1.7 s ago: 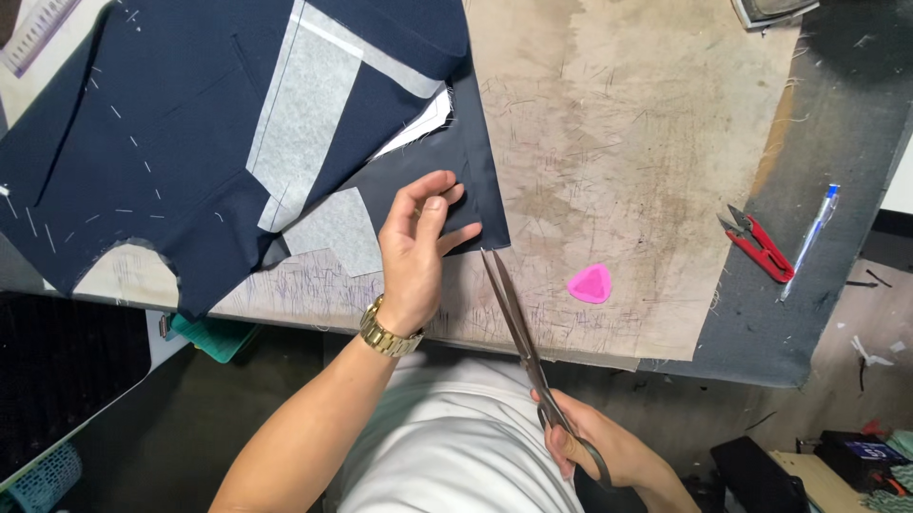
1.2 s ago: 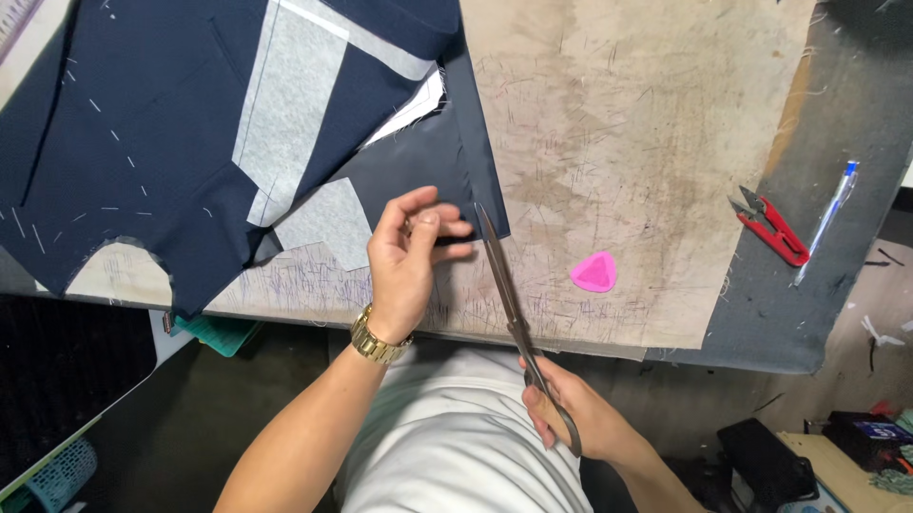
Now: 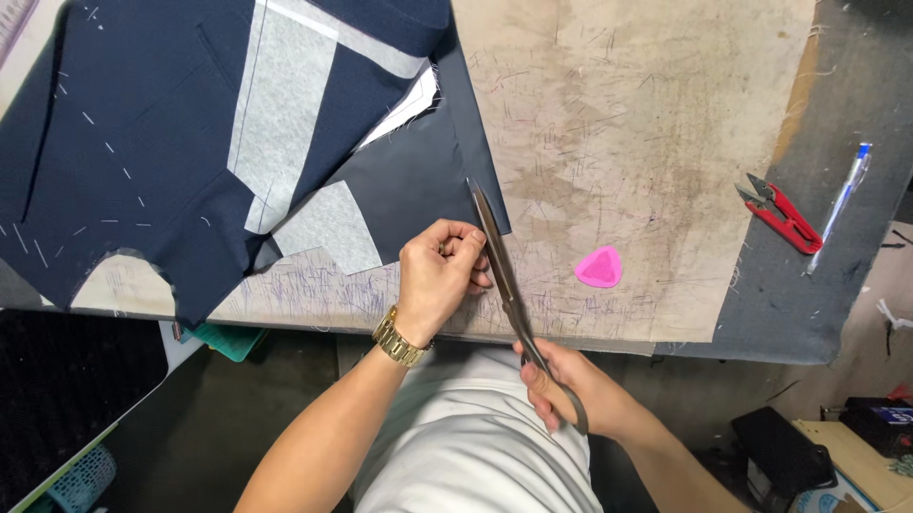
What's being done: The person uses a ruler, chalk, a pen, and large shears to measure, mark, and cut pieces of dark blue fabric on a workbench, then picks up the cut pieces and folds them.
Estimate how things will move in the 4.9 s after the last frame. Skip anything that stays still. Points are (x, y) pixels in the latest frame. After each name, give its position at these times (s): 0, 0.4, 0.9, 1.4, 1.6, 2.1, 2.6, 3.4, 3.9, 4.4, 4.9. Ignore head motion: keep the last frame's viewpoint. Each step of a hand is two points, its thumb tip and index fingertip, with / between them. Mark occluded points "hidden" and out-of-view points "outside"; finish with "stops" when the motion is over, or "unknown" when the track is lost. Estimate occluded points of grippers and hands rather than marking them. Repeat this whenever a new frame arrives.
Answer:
large metal tailor's shears: (514, 306) (511, 294) (511, 278) (506, 266) (557, 367) (700, 203) (693, 140) (698, 146) stops
navy jacket panel with lining: (228, 135) (234, 135) (231, 135) (233, 140) (232, 144) (232, 144) (238, 138) (271, 135) (342, 109) (353, 92) (333, 88)
left hand: (480, 232)/(483, 243) (480, 231)/(484, 239) (479, 233)/(485, 239) (478, 233)/(484, 239) (471, 314)/(458, 337) (498, 359)/(506, 331) (217, 286)/(223, 277) (47, 157)/(18, 130) (75, 27)/outside (161, 16)/(147, 22) outside
right hand: (522, 368)/(510, 359) (515, 350)/(509, 350) (520, 333)/(511, 352) (509, 325)/(505, 330) (575, 434)/(570, 406) (669, 274)/(699, 270) (661, 243)/(671, 224) (331, 9)/outside (539, 90)/(564, 85) outside (374, 150)/(392, 132)

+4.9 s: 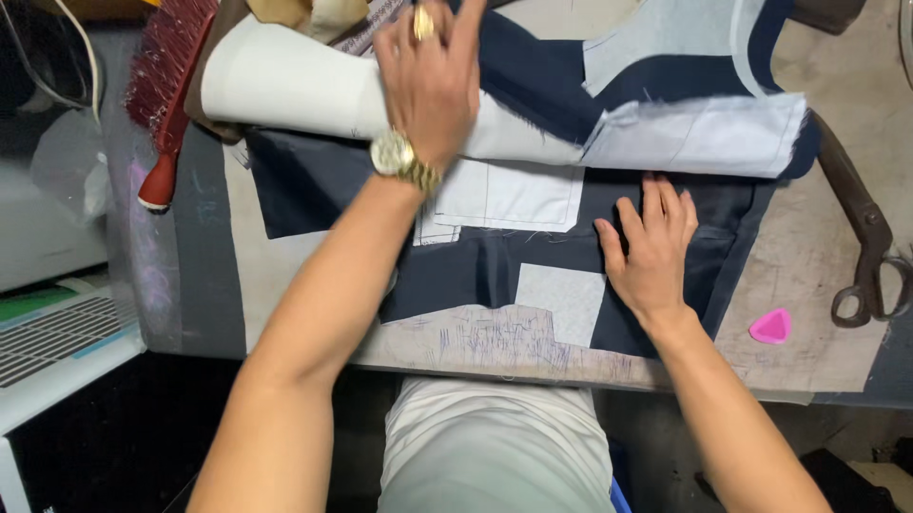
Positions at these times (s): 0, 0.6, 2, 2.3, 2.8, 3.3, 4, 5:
navy jacket panel with lining: (521, 164) (522, 175) (519, 186) (516, 187) (520, 187) (522, 195) stops
pink triangular tailor's chalk: (770, 328) (770, 328) (770, 328) (770, 328) (770, 328) (770, 328) (784, 329) (794, 344)
clear plastic ruler: (374, 23) (374, 23) (374, 23) (374, 23) (374, 23) (374, 23) (407, 15) (497, 320)
left hand: (468, 48)/(485, 21) (383, 309)/(387, 286) (455, 340)/(434, 297) (424, 333)/(402, 294) (449, 332)/(436, 295) (352, 126)/(359, 112) (360, 50)/(358, 39) (777, 357)/(782, 312)
right hand: (596, 223)/(615, 209) (589, 254)/(588, 250) (578, 320)/(585, 307) (578, 321)/(585, 307) (573, 327)/(577, 315) (625, 334)/(625, 329) (761, 329)/(796, 321) outside

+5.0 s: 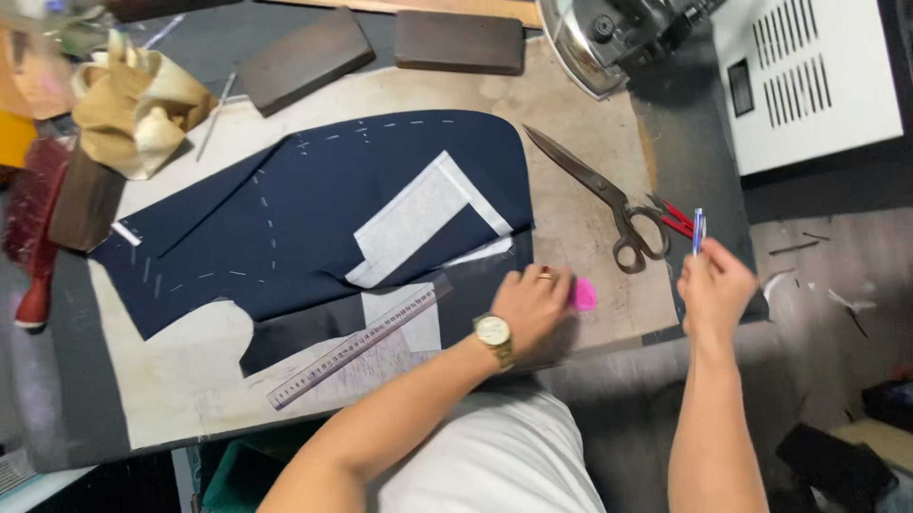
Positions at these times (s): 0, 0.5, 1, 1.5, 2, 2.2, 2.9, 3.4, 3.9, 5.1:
pink triangular tailor's chalk: (582, 295) (361, 209) (48, 88) hidden hidden hidden hidden hidden hidden hidden
clear plastic ruler: (357, 345) (357, 345) (357, 345) (357, 345) (371, 343) (363, 351) (397, 396) (401, 372) stops
blue and white ballpoint pen: (698, 239) (679, 299) (633, 278) (546, 258) (483, 289) (493, 297) (450, 410) (414, 344) (437, 318) (411, 320)
left hand: (577, 310)/(564, 273) (586, 296)/(586, 294) (58, 106)/(64, 114) (104, 167)/(108, 178) (381, 344)/(358, 343) (371, 374)/(367, 376) (384, 386)/(359, 360) (412, 371)/(392, 336) (410, 365)/(392, 329) (408, 363)/(391, 328)
right hand: (689, 259)/(698, 239) (677, 284)/(671, 290) (653, 277)/(644, 291) (546, 246)/(556, 249) (476, 290)/(470, 284) (483, 297)/(477, 297) (446, 419)/(443, 415) (414, 361)/(412, 349) (433, 317)/(431, 311) (404, 321)/(402, 318)

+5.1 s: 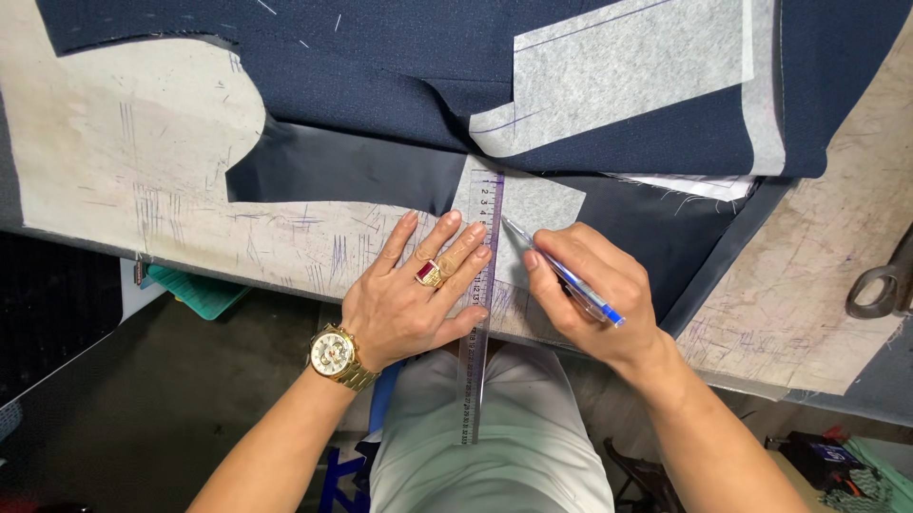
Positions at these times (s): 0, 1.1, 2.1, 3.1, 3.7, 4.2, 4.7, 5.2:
clear plastic ruler: (479, 306) (480, 305) (484, 314) (477, 315) (459, 290) (325, 253) stops
blue and white ballpoint pen: (562, 271) (569, 236) (530, 409) (566, 340) (440, 437) (592, 292) stops
left hand: (490, 306)/(493, 247) (488, 308)/(493, 246) (496, 306)/(495, 249) (487, 307)/(490, 248) (436, 300)/(444, 260) (439, 245)/(448, 224) stops
right hand: (529, 253)/(528, 245) (530, 220)/(527, 217) (521, 379)/(549, 439) (517, 327)/(514, 330) (400, 438)/(398, 414) (552, 262)/(549, 264) (549, 261)/(542, 266) (552, 264)/(543, 280)

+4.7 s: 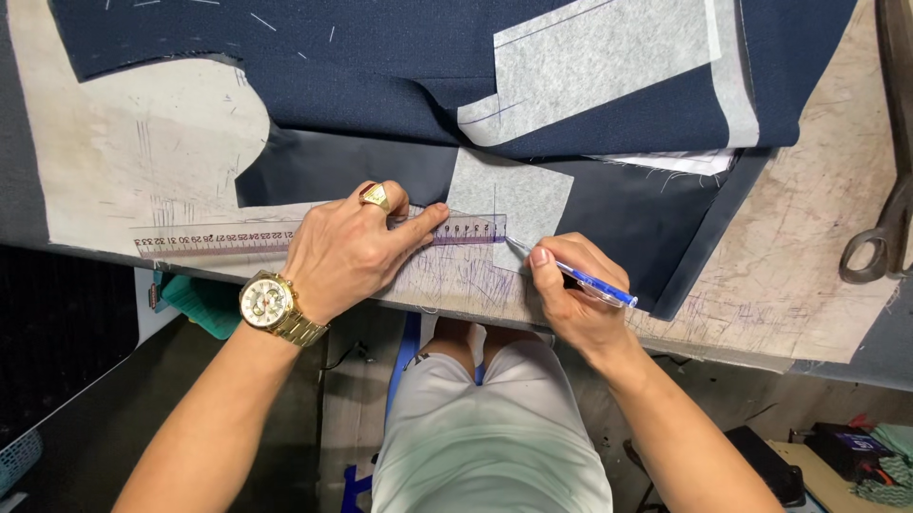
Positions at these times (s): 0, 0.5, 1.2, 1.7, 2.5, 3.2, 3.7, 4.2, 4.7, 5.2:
clear plastic ruler: (321, 235) (323, 239) (477, 318) (488, 313) (488, 308) (488, 306) (489, 305) (489, 306) (486, 308) (450, 362)
blue and white ballpoint pen: (572, 272) (575, 276) (606, 287) (603, 272) (600, 251) (593, 244) (587, 241) (569, 232) (571, 221) (628, 372)
left hand: (432, 230)/(442, 210) (433, 232)/(441, 211) (486, 296)/(493, 245) (501, 294)/(489, 227) (501, 290)/(489, 224) (500, 290)/(488, 223) (501, 288)/(489, 221) (500, 288)/(491, 221) (499, 291)/(489, 224) (472, 321)/(451, 281)
right hand: (536, 245)/(530, 250) (539, 247)/(532, 263) (576, 255)/(574, 255) (568, 243)/(568, 243) (563, 226)/(562, 222) (553, 222)/(552, 213) (546, 219)/(548, 211) (531, 216)/(529, 206) (528, 210)/(521, 201) (589, 363)/(580, 373)

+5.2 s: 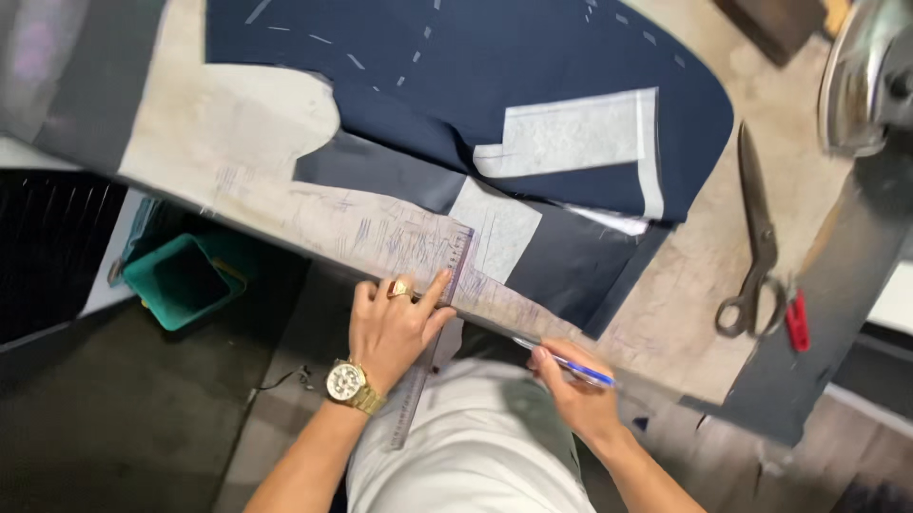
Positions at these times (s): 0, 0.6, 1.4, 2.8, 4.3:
clear plastic ruler: (431, 336) (409, 335) (408, 327) (408, 326) (397, 316)
blue and white ballpoint pen: (565, 362) (571, 229) (550, 213) (531, 211) (522, 202)
left hand: (454, 308)/(446, 272) (437, 299)/(443, 267) (445, 282)/(438, 258) (445, 282)/(438, 256) (435, 273)/(426, 249)
right hand: (538, 351)/(530, 361) (538, 227)/(528, 224) (515, 207)/(508, 209) (500, 209)/(502, 225) (490, 201)/(486, 212)

